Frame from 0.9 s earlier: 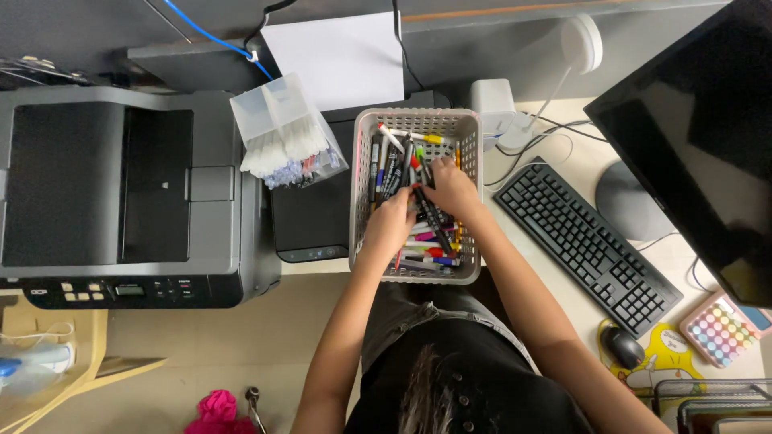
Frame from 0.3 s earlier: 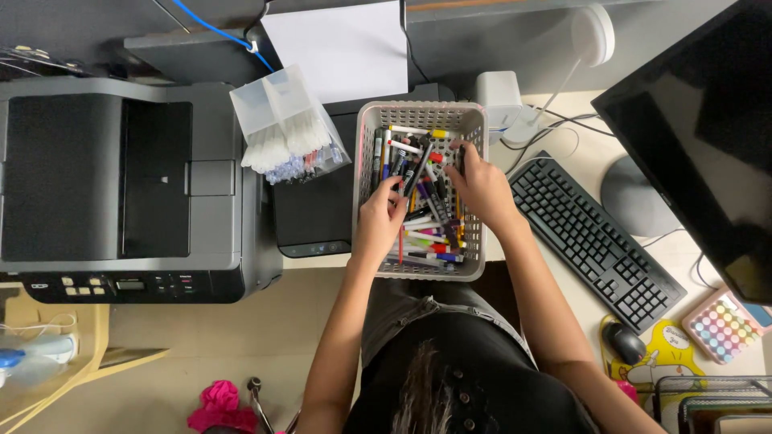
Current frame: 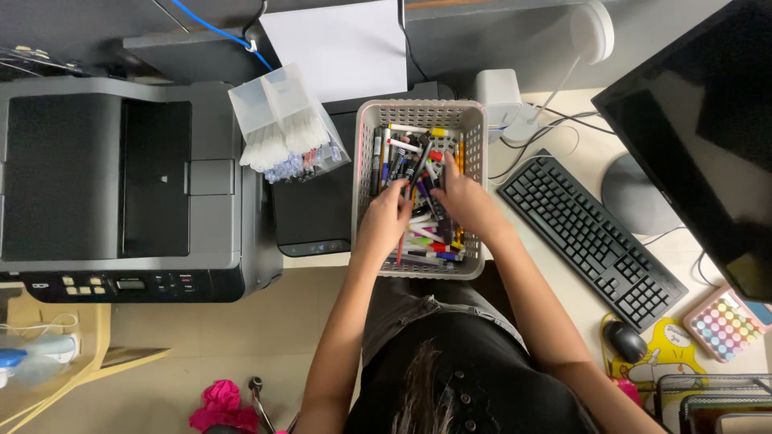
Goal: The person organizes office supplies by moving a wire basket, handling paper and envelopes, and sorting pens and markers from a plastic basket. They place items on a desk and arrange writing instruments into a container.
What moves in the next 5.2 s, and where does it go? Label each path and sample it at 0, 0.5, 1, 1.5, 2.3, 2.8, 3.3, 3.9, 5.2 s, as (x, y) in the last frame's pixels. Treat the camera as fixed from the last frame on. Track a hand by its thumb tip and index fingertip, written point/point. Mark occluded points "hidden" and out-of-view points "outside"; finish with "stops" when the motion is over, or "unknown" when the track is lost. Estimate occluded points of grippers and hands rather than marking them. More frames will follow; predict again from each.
pair of yellow pencils: (461, 157) (445, 159) (425, 162) (325, 216) (292, 186) (303, 193) stops
yellow pencil: hidden hidden hidden hidden hidden (372, 173) (380, 166) (404, 185) (357, 182)
yellow pencil: hidden hidden hidden hidden hidden (411, 167) (415, 191) (409, 179) (361, 177)
left hand: (409, 203)/(406, 181) (417, 197)/(414, 180) (416, 197)/(412, 179) (339, 205)/(338, 186) (324, 212)/(309, 199) (373, 208)/(375, 199) (383, 199)/(380, 193) (405, 223)/(398, 207) (380, 229)/(385, 220)
right hand: (433, 188)/(450, 155) (447, 166)/(456, 151) (426, 168)/(437, 161) (364, 231)/(349, 218) (336, 191)/(326, 165) (408, 202)/(393, 197) (428, 198)/(422, 196) (421, 185)/(415, 175) (375, 193)/(368, 179)

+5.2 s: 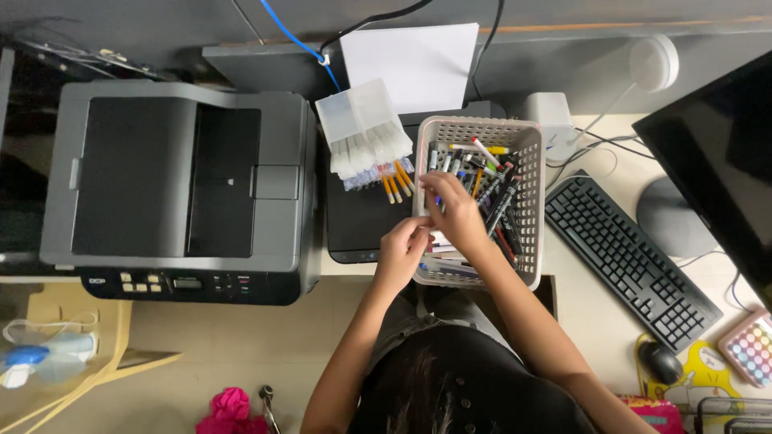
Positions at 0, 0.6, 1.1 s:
left hand: (427, 230)/(432, 221) (465, 223)/(466, 215) (451, 219)/(456, 210)
right hand: (429, 193)/(424, 179) (476, 178)/(484, 178) (472, 189)/(482, 182)

